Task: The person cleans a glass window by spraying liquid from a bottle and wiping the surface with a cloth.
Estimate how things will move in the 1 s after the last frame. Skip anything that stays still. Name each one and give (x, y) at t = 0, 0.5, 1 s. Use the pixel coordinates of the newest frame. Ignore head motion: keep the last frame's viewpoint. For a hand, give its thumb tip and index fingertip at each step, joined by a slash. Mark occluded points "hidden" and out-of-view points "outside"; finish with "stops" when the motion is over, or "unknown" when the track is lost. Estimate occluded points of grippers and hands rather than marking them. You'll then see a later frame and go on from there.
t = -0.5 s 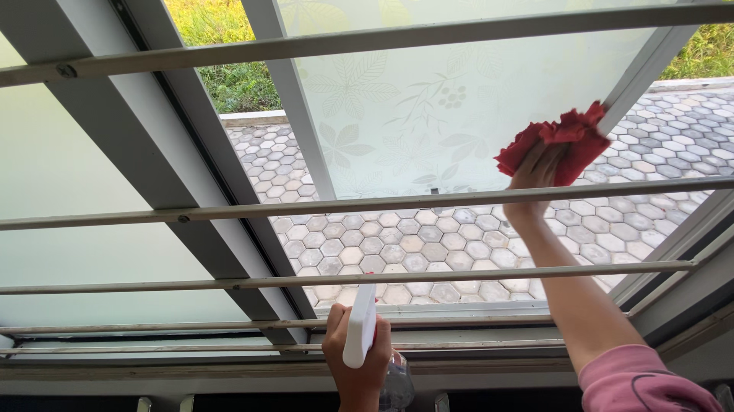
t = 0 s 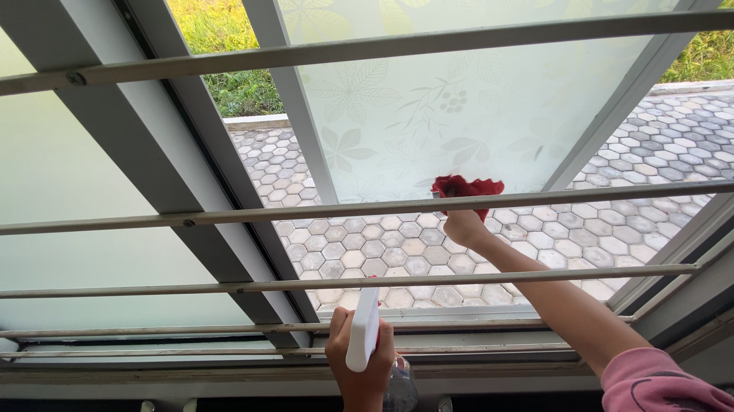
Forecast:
white spray bottle: (373, 341) (378, 351) outside
red cleaning cloth: (468, 192) (499, 262) outside
left hand: (379, 318)/(377, 312) (382, 323)/(374, 325) outside
right hand: (455, 214)/(461, 185) (506, 251)/(491, 250) outside

